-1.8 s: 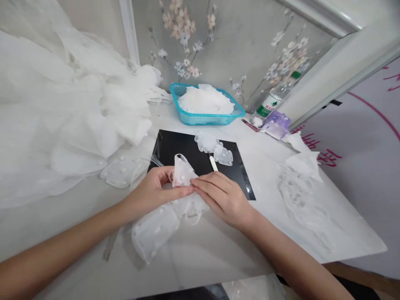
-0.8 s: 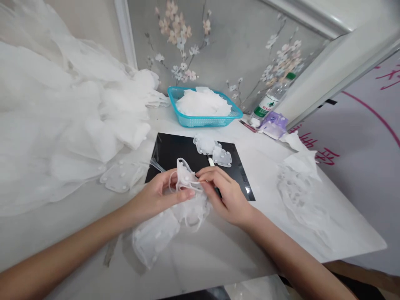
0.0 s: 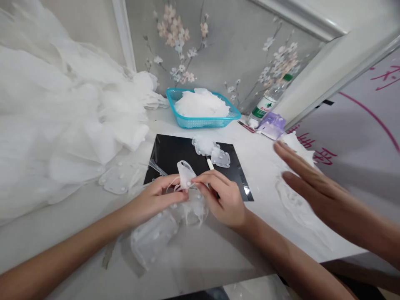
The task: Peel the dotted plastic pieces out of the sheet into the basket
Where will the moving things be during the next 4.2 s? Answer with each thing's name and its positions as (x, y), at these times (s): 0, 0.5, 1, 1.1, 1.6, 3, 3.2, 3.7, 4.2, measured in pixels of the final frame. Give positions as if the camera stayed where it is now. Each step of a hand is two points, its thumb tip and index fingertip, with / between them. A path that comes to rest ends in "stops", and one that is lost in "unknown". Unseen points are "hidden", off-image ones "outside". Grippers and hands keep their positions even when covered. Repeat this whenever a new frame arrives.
translucent die-cut plastic sheet: (175, 212) (177, 208) (175, 213) (176, 212) (176, 207) (180, 210) (179, 206) (183, 210) (181, 219)
left hand: (189, 195)/(185, 199) (189, 188)/(184, 191) (190, 190)/(188, 194) (188, 191)/(183, 196) (174, 189)/(169, 199) (179, 186)/(171, 196) (173, 174)/(167, 184) (182, 192)/(190, 190) (187, 200)/(186, 203)
right hand: (202, 185)/(193, 183) (210, 179)/(205, 177) (189, 197)/(188, 180) (215, 180)/(206, 174) (256, 187)/(244, 176) (221, 181)/(209, 177) (224, 197)/(223, 200) (211, 206)/(213, 196) (202, 197)/(203, 199)

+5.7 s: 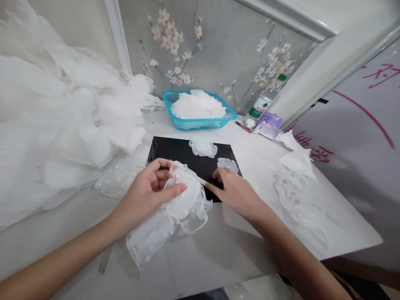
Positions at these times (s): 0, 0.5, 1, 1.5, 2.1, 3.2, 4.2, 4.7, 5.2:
white craft knife: (204, 182) (233, 165) (258, 173) (258, 179) (251, 207) (252, 235) (264, 218) (260, 238) (236, 269)
translucent die-cut plastic sheet: (172, 212) (172, 213) (172, 215) (172, 220) (167, 234) (166, 238) (167, 238) (166, 240) (165, 245)
left hand: (187, 184)/(178, 171) (184, 185)/(180, 161) (184, 192)/(183, 166) (190, 192)/(186, 170) (191, 205)/(197, 180) (190, 210)/(200, 186) (186, 210)/(202, 184) (186, 214)/(202, 188) (190, 219)/(204, 194)
right hand: (209, 182)/(213, 182) (235, 157)/(226, 157) (238, 161)/(248, 168) (231, 182)/(224, 175) (209, 208)/(196, 204) (209, 220)/(192, 218) (214, 214)/(203, 212) (208, 221)/(197, 222) (200, 226)/(187, 223)

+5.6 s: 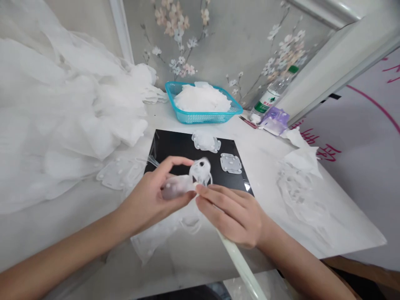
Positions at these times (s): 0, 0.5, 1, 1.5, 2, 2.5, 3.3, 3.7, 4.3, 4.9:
white craft knife: (233, 250) (283, 208) (274, 206) (277, 219) (270, 205) (273, 206) (235, 236) (262, 241) (228, 211) (277, 216)
translucent die-cut plastic sheet: (170, 223) (170, 214) (170, 212) (170, 213) (172, 213) (172, 215) (172, 223) (172, 223) (175, 223) (174, 217)
dotted plastic piece: hidden (173, 177) (175, 167) (177, 171) (178, 168) (179, 168) (184, 179) (185, 177) (186, 179) (179, 171)
left hand: (195, 194)/(192, 168) (182, 180)/(181, 161) (178, 169)/(179, 162) (185, 174)/(180, 178) (187, 176)/(183, 184) (188, 176)/(186, 183) (195, 191)/(199, 171) (191, 189)/(193, 161) (194, 191)/(193, 162) (187, 183)/(182, 154)
right hand: (206, 209)/(197, 205) (234, 183)/(229, 178) (226, 189)/(220, 182) (274, 210)/(255, 170) (225, 183)/(221, 165) (226, 183)/(215, 174) (204, 192)/(198, 182) (221, 193)/(209, 188) (211, 181)/(204, 183) (258, 196)/(250, 184)

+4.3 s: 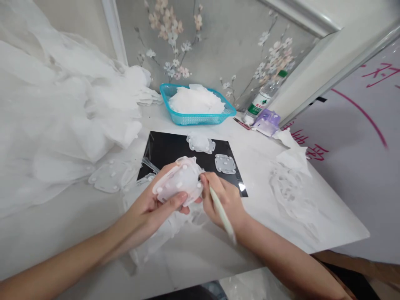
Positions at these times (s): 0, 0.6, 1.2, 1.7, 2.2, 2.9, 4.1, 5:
white craft knife: (221, 211) (265, 214) (228, 209) (242, 200) (248, 201) (230, 208) (241, 206) (232, 215)
translucent die-cut plastic sheet: (169, 225) (168, 219) (167, 224) (166, 229) (165, 230) (165, 217) (163, 223) (166, 219)
dotted plastic piece: (179, 181) (172, 173) (176, 181) (178, 194) (175, 203) (164, 174) (170, 188) (165, 184)
left hand: (187, 192)/(186, 164) (181, 185)/(176, 156) (189, 195)/(191, 177) (181, 214)/(185, 207) (168, 218)/(181, 212) (176, 182)/(174, 182) (185, 204)/(183, 188) (179, 186)/(177, 189)
right hand: (204, 182)/(197, 184) (248, 196)/(240, 184) (200, 183)/(196, 184) (220, 168)/(216, 167) (226, 167)/(224, 168) (196, 190)/(197, 183) (194, 188)/(183, 197) (199, 190)/(200, 200)

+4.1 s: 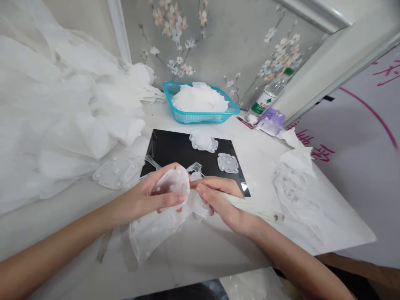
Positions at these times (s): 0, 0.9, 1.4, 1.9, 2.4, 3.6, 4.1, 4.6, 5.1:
white craft knife: (245, 205) (235, 214) (252, 207) (229, 219) (257, 195) (257, 194) (222, 193) (227, 210) (232, 192)
dotted plastic piece: (173, 185) (168, 181) (172, 175) (172, 177) hidden (182, 189) (190, 192) stops
left hand: (188, 202)/(186, 186) (182, 184)/(180, 187) (186, 182)/(183, 182) (191, 190)/(184, 181) unknown
right hand: (197, 186)/(186, 194) (202, 188)/(203, 198) (230, 168)/(218, 156) (199, 188)/(192, 191) (229, 160)/(226, 163) (214, 165)/(209, 181) (197, 179)/(196, 170) (191, 198)/(191, 203) (203, 173)/(193, 175)

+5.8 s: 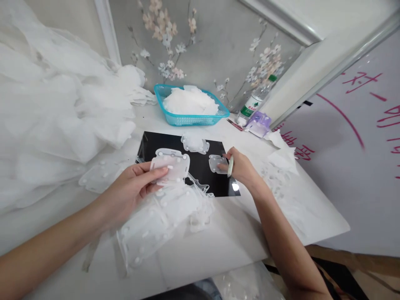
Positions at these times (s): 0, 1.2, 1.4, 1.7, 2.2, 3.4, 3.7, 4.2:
white craft knife: (231, 166) (255, 165) (237, 178) (241, 177) (240, 182) (235, 179) stops
dotted plastic piece: (170, 167) (187, 195) (184, 199) (183, 200) (184, 199) (184, 202) (184, 202) (181, 210)
dotted plastic piece: (219, 164) (210, 165) (189, 184) (188, 186) (187, 185) (189, 189) (189, 190) (189, 193)
left hand: (171, 170)/(168, 175) (182, 209)/(197, 186) (182, 192)/(193, 184) (182, 194)/(191, 186) (175, 202)/(187, 191) (174, 193)/(193, 181) (173, 196)/(193, 180) (174, 196)/(191, 181)
right hand: (221, 165)/(229, 159) (227, 154)/(243, 158) (208, 168)/(225, 168) (213, 167)/(223, 172) (204, 184)/(224, 174) (204, 183)/(217, 176) (204, 184)/(218, 176) (204, 186)/(217, 178)

